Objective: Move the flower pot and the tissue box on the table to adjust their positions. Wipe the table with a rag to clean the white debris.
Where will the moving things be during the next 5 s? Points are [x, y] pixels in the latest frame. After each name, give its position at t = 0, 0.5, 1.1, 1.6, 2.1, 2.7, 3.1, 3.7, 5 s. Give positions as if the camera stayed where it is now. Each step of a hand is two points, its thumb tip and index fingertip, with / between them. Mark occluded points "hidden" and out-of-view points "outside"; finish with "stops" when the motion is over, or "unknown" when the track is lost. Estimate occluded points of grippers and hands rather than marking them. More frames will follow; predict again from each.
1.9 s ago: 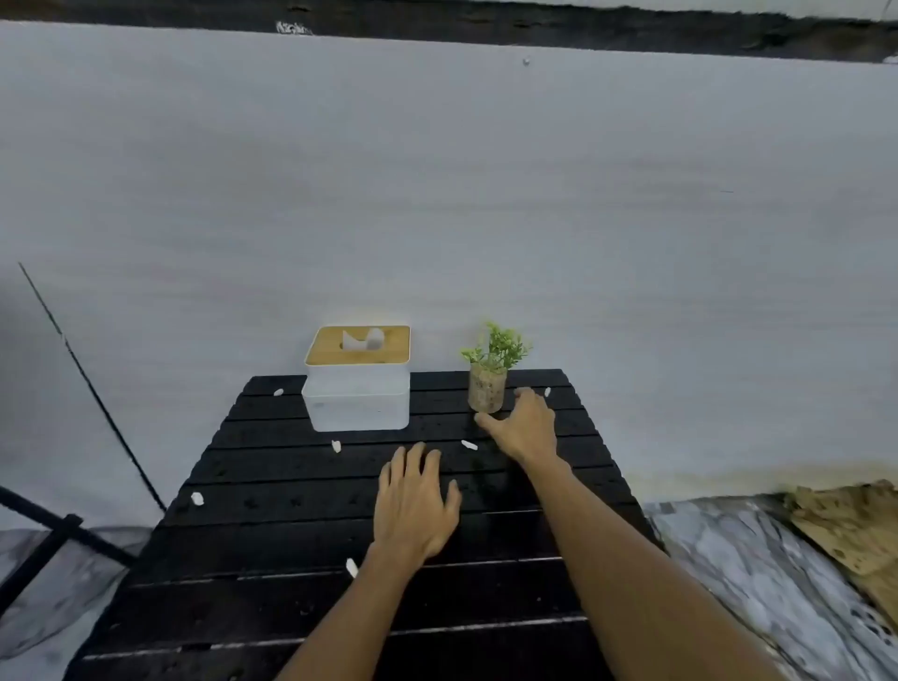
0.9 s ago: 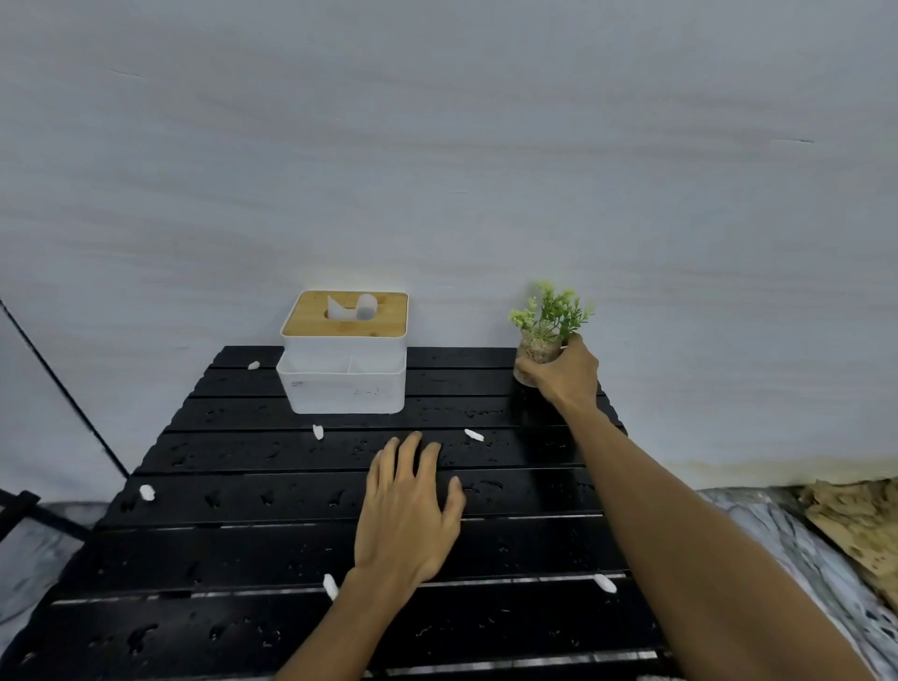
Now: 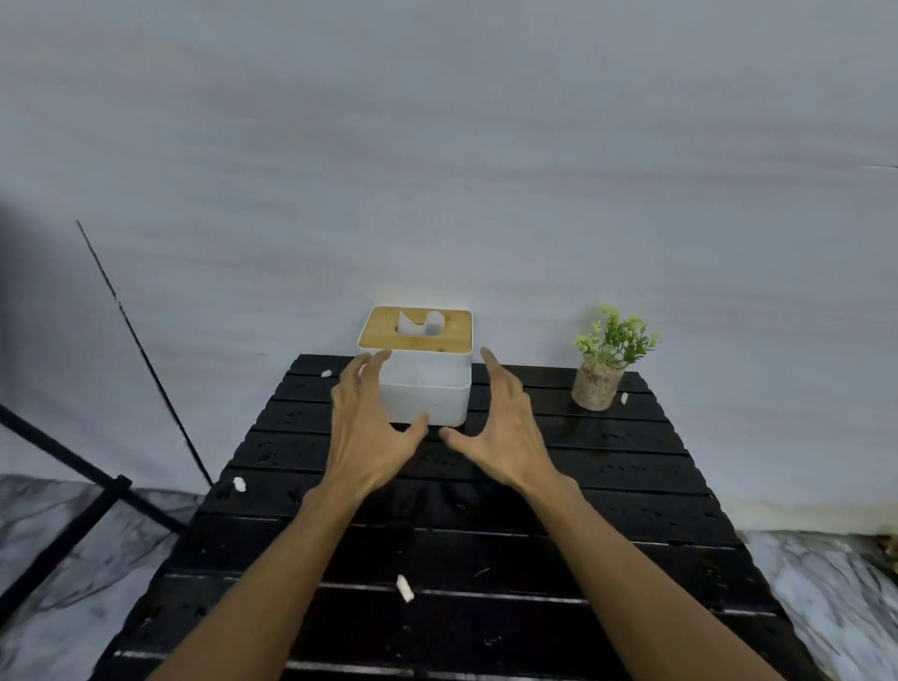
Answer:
white tissue box with wooden lid: [417, 366] [417, 366] [490, 354] [499, 367] stops
gray rag: hidden hidden hidden hidden hidden outside outside outside [643, 661]
left hand: [426, 420]/[387, 355] [406, 412]/[376, 344] [479, 409]/[449, 340] [489, 415]/[460, 350] [492, 417]/[455, 341] [475, 620]/[466, 570] outside outside/[468, 655] outside/[434, 589]
right hand: [442, 435]/[488, 352] [430, 423]/[458, 348] [499, 419]/[527, 351] [507, 427]/[535, 360] [509, 432]/[540, 356] [708, 641]/[695, 588] outside outside [593, 616]/[583, 561]

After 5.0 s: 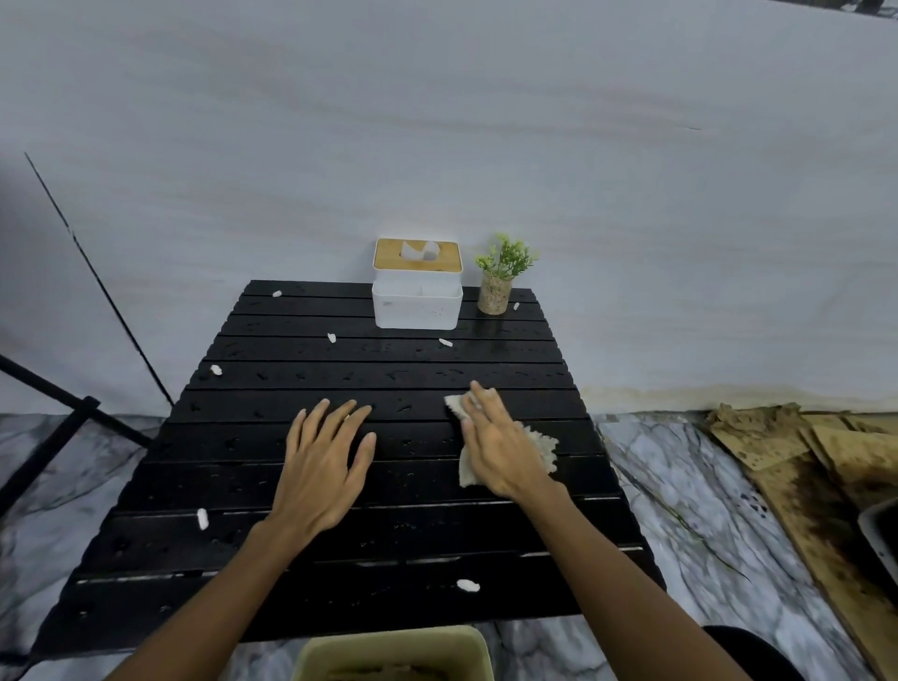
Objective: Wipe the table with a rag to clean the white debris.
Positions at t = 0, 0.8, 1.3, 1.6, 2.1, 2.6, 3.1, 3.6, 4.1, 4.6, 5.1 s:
gray rag: [498, 445] [500, 387] [547, 378] [518, 351] [531, 358] [459, 378] [470, 353] [485, 353] [419, 350] [367, 387] [408, 358]
white debris piece: [446, 343] [446, 343] [446, 343] [446, 343] [446, 343] [428, 363] [363, 419] stops
left hand: [370, 441]/[365, 410] [367, 415]/[363, 390] [371, 394]/[369, 372] [378, 375]/[378, 356] [373, 373]/[377, 362] [371, 373]/[377, 363] [371, 378]/[375, 362] [362, 384]/[368, 367] [342, 384]/[346, 362] [320, 390]/[319, 347] [334, 385]/[337, 361]
right hand: [468, 421]/[468, 399] [484, 368]/[486, 356] [547, 382]/[564, 363] [509, 353]/[520, 335] [523, 359]/[534, 344] [452, 366]/[439, 355] [465, 347]/[466, 331] [491, 327]/[476, 326] [403, 343]/[399, 353] [365, 379]/[351, 381] [388, 361]/[384, 362]

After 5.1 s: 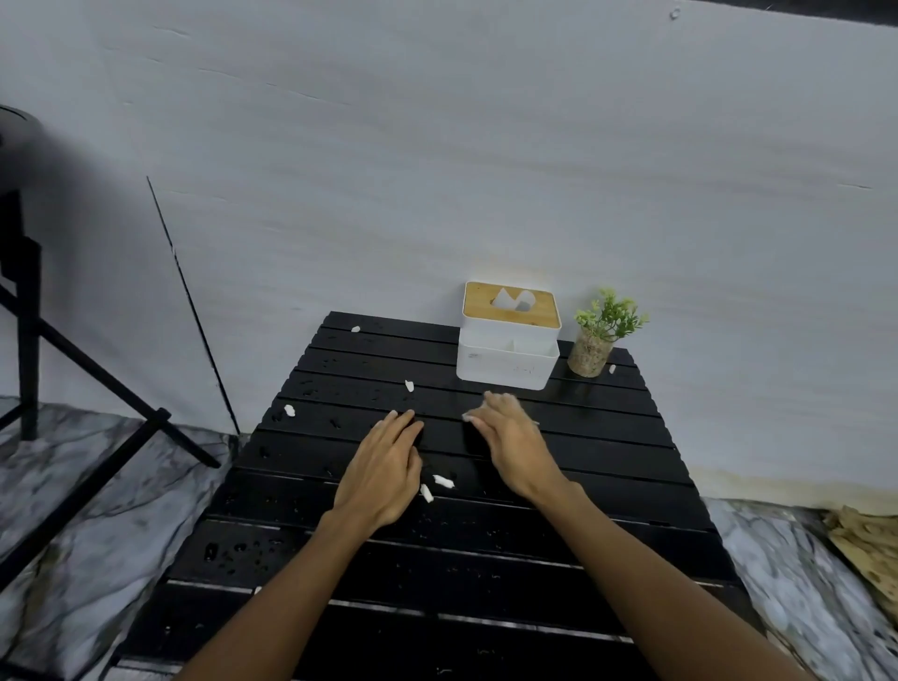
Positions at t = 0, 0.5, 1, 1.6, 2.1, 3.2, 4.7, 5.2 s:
small potted plant: [593, 345] [593, 345] [593, 345] [593, 345] [593, 345] [597, 341] [572, 293] [577, 284]
gray rag: [495, 423] [567, 450] [596, 451] [626, 438] [580, 464] [635, 444] [582, 367] [599, 363]
left hand: [413, 446]/[417, 416] [411, 447]/[417, 419] [412, 447]/[418, 418] [498, 421]/[503, 395] [527, 396]/[535, 378] [612, 364]/[596, 349] [585, 315]/[545, 278] [588, 307]/[550, 268]
right hand: [473, 424]/[466, 422] [581, 401]/[560, 411] [561, 448]/[562, 422] [610, 431]/[619, 409] [534, 467]/[519, 433] [616, 443]/[624, 415] [583, 365]/[570, 362] [578, 346]/[572, 354]

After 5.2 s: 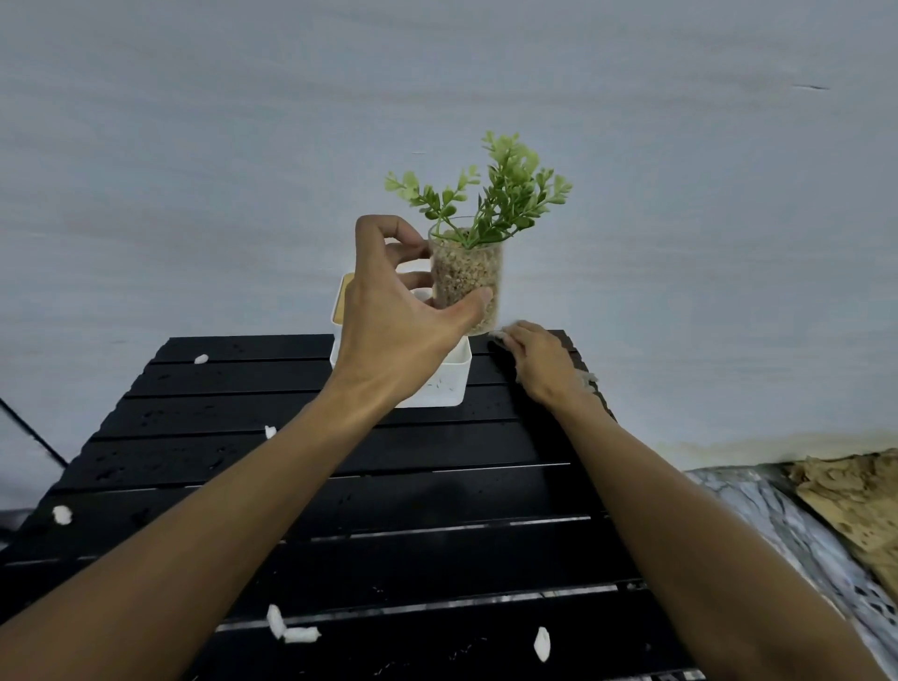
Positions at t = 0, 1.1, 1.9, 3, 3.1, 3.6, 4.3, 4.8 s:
small potted plant: [469, 261] [477, 265] [556, 323] [541, 343] stops
white tissue box with wooden lid: [435, 372] [435, 372] [435, 372] [435, 372] [435, 372] [389, 345] [271, 263] [224, 221]
gray rag: [533, 355] [496, 397] [567, 470] [559, 442] [544, 429] [436, 501] [467, 387] [396, 384]
white debris piece: hidden [511, 428] [479, 578] stops
left hand: [487, 295]/[420, 242] [497, 298]/[425, 246] [577, 354]/[529, 319] [441, 393]/[429, 360] [376, 400]/[362, 361] [359, 388]/[358, 372] [290, 313]/[283, 283] [263, 277]/[234, 249]
right hand: [504, 338]/[500, 348] [485, 408]/[469, 398] [568, 459]/[545, 443] [562, 446]/[559, 420] [550, 435]/[550, 413] [443, 473]/[417, 464] [459, 399]/[468, 368] [389, 367]/[381, 369]

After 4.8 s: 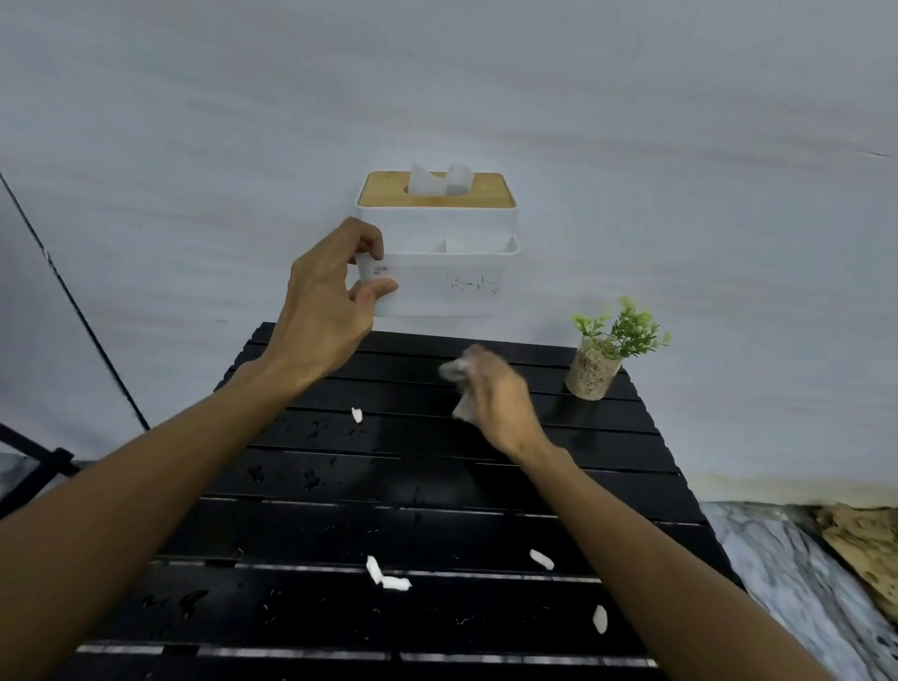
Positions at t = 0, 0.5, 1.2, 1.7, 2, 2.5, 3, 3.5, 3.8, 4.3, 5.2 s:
white tissue box with wooden lid: [438, 246] [389, 239] [370, 240] [382, 259] [389, 263] [394, 262] [408, 264] [439, 269] [459, 296] [481, 348] [477, 348]
gray rag: [469, 383] [488, 359] [477, 367] [345, 432] [497, 381] [431, 359] [481, 391] [360, 428] [455, 486] [560, 452] [548, 515]
white debris piece: [356, 414] [356, 414] [356, 414] [356, 414] [356, 414] [356, 414] [356, 414] [373, 449] [407, 504] [410, 512] [410, 512]
left hand: [392, 281]/[378, 257] [365, 280]/[346, 258] [349, 280]/[329, 257] [350, 300]/[337, 281] [355, 303]/[342, 286] [355, 300]/[340, 281] [363, 304]/[352, 287] [388, 305]/[382, 291] [412, 335]/[407, 328] [439, 390]/[435, 384] [417, 405]/[417, 383]
right hand: [466, 368]/[455, 369] [473, 357]/[479, 345] [476, 376]/[471, 357] [350, 438]/[328, 433] [495, 365]/[483, 359] [431, 368]/[417, 360] [474, 360]/[464, 361] [357, 431]/[339, 426] [435, 460]/[414, 457] [559, 445]/[545, 423] [544, 483]/[514, 474]

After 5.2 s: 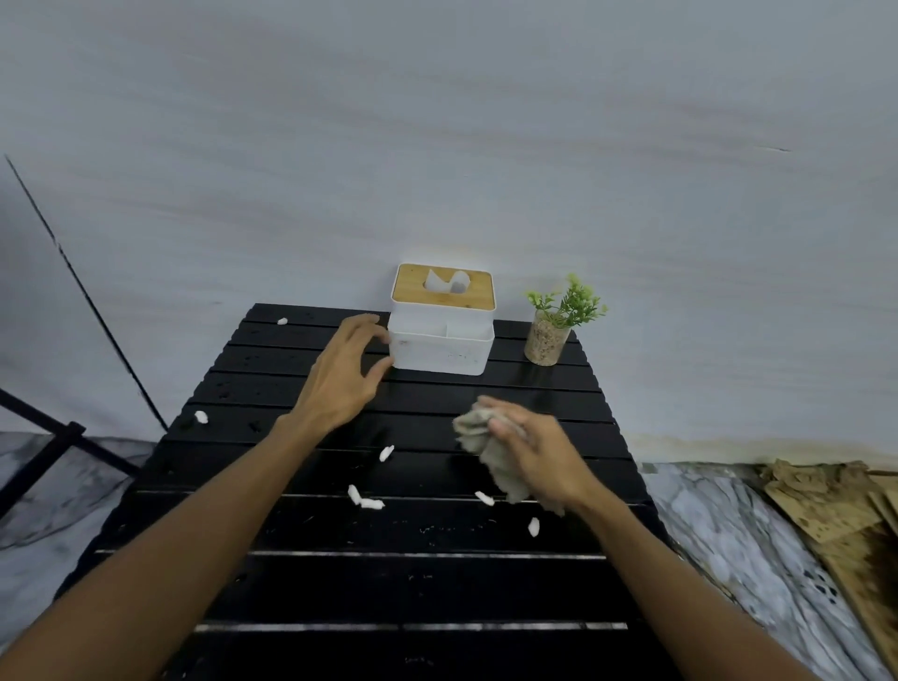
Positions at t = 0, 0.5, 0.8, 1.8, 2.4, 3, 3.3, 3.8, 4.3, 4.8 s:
gray rag: [495, 449] [503, 469] [455, 503] [460, 431] [319, 489] [351, 411] [293, 454] [323, 443] [354, 417] [330, 412]
white debris piece: [484, 498] [484, 498] [445, 527] stops
left hand: [389, 365]/[389, 347] [282, 459]/[278, 443] [255, 477]/[252, 463] [202, 495]/[211, 485] [198, 496]/[217, 486] [202, 498]/[218, 480] [203, 497]/[219, 477] [282, 459]/[288, 434] [317, 371]/[318, 373] [237, 385]/[241, 370]
right hand: [492, 424]/[469, 419] [503, 477]/[496, 448] [465, 488]/[446, 469] [460, 399]/[441, 398] [319, 487]/[297, 486] [337, 408]/[328, 402] [286, 466]/[273, 445] [333, 455]/[339, 445] [386, 391]/[386, 386] [328, 434]/[310, 398]

